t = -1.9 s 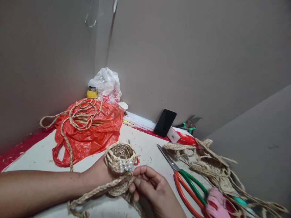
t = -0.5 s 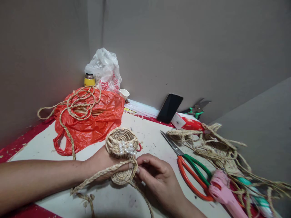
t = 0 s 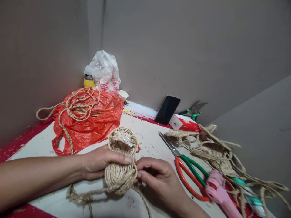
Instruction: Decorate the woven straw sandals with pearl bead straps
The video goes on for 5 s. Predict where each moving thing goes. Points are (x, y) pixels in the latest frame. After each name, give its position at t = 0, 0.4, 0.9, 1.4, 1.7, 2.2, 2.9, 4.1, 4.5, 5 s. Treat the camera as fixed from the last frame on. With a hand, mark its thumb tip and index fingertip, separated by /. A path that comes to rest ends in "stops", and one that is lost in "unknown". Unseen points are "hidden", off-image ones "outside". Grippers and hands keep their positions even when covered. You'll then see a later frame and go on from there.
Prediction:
woven straw sandal with pearl strap: (122, 160) (120, 156) (117, 151) (118, 153) (118, 153) (118, 152) (116, 150) (119, 151) (123, 151) (124, 152)
braided straw rope: (102, 191) (106, 195) (107, 189) (111, 196) (115, 201) (111, 196) (118, 190) (120, 195) (123, 197) (116, 189)
left hand: (132, 163)/(136, 167) (135, 164)/(134, 159) (132, 157)/(127, 150) (135, 157)/(130, 152) (132, 157)/(128, 151) (132, 153)/(126, 150) (132, 148)/(129, 156) (131, 157)/(129, 149) (135, 161)/(133, 156) (133, 162)/(134, 157)
right hand: (135, 173)/(136, 175) (135, 165)/(134, 165) (131, 167)/(134, 160) (132, 165)/(134, 160) (134, 167)/(131, 164) (131, 170)/(127, 163) (125, 179)/(127, 151) (136, 166)/(137, 169) (124, 173)/(134, 170) (132, 167)/(131, 169)

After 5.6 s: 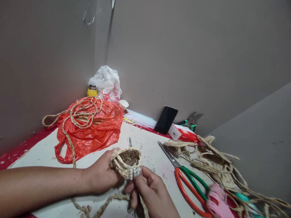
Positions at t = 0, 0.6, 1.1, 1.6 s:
woven straw sandal with pearl strap: (126, 163) (122, 160) (119, 160) (117, 156)
braided straw rope: (116, 197) (136, 202) (134, 194) (129, 195)
left hand: (138, 176)/(135, 181) (132, 165)/(129, 165) (128, 164)/(125, 157) (125, 157)/(123, 154)
right hand: (130, 171)/(134, 181) (128, 170)/(130, 181) (130, 170)/(131, 176) (125, 176)/(125, 179)

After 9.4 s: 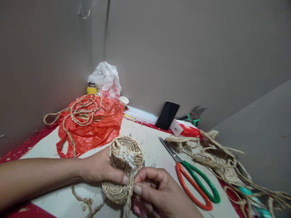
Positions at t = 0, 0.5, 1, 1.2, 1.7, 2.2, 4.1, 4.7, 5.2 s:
woven straw sandal with pearl strap: (123, 169) (123, 168) (124, 169) (124, 170) (125, 172) (125, 172) (117, 156) (117, 148) (121, 154)
braided straw rope: (129, 202) (131, 203) (131, 204) (130, 205) (130, 207) (129, 207) (125, 197) (129, 193) (132, 191)
left hand: (131, 187)/(136, 176) (132, 185)/(137, 171) (133, 187)/(140, 173) (133, 187)/(140, 174) (135, 191)/(140, 178) (134, 190)/(140, 176) (128, 162)/(130, 161) (126, 146)/(129, 147) (128, 151)/(132, 157)
right hand: (134, 188)/(135, 187) (138, 184)/(143, 186) (136, 189)/(138, 188) (135, 191)/(137, 190) (132, 194)/(137, 191) (130, 195)/(137, 192) unknown

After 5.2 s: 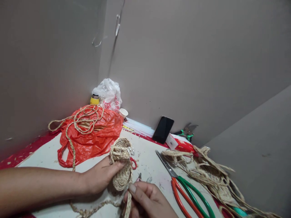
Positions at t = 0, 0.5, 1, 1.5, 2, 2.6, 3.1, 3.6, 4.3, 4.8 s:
woven straw sandal with pearl strap: (121, 163) (118, 161) (122, 167) (153, 148) (148, 152) (143, 157) (142, 157) (141, 157) (136, 152) (134, 148)
braided straw rope: (129, 200) (130, 201) (130, 202) (141, 189) (144, 181) (143, 191) (146, 192) (145, 188) (141, 181) (135, 171)
left hand: (127, 160)/(131, 167) (120, 150)/(124, 158) (126, 156)/(128, 174) (139, 205)/(133, 190) (126, 172)/(136, 178) (123, 174)/(140, 179) (125, 170)/(138, 173) (127, 169)/(139, 167) (130, 165)/(133, 164) (126, 161)/(130, 160)

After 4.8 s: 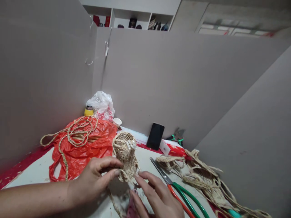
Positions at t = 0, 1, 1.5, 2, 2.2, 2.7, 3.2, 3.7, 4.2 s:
woven straw sandal with pearl strap: (126, 157) (129, 163) (129, 163) (126, 159) (126, 163) (127, 171) (129, 169) (135, 169) (119, 169)
braided straw rope: (127, 180) (126, 186) (125, 186) (110, 194) (111, 194) (115, 200) (123, 189) (123, 193) (121, 192)
left hand: (118, 172)/(122, 170) (119, 185)/(128, 175) (120, 183)/(128, 178) (120, 167)/(121, 161) (118, 168)/(120, 163) (119, 176)/(121, 171) (120, 183)/(126, 179) (119, 192)/(130, 190) (118, 190)/(119, 192)
right hand: (138, 191)/(134, 180) (134, 193)/(129, 189) (133, 194)/(128, 190) unknown

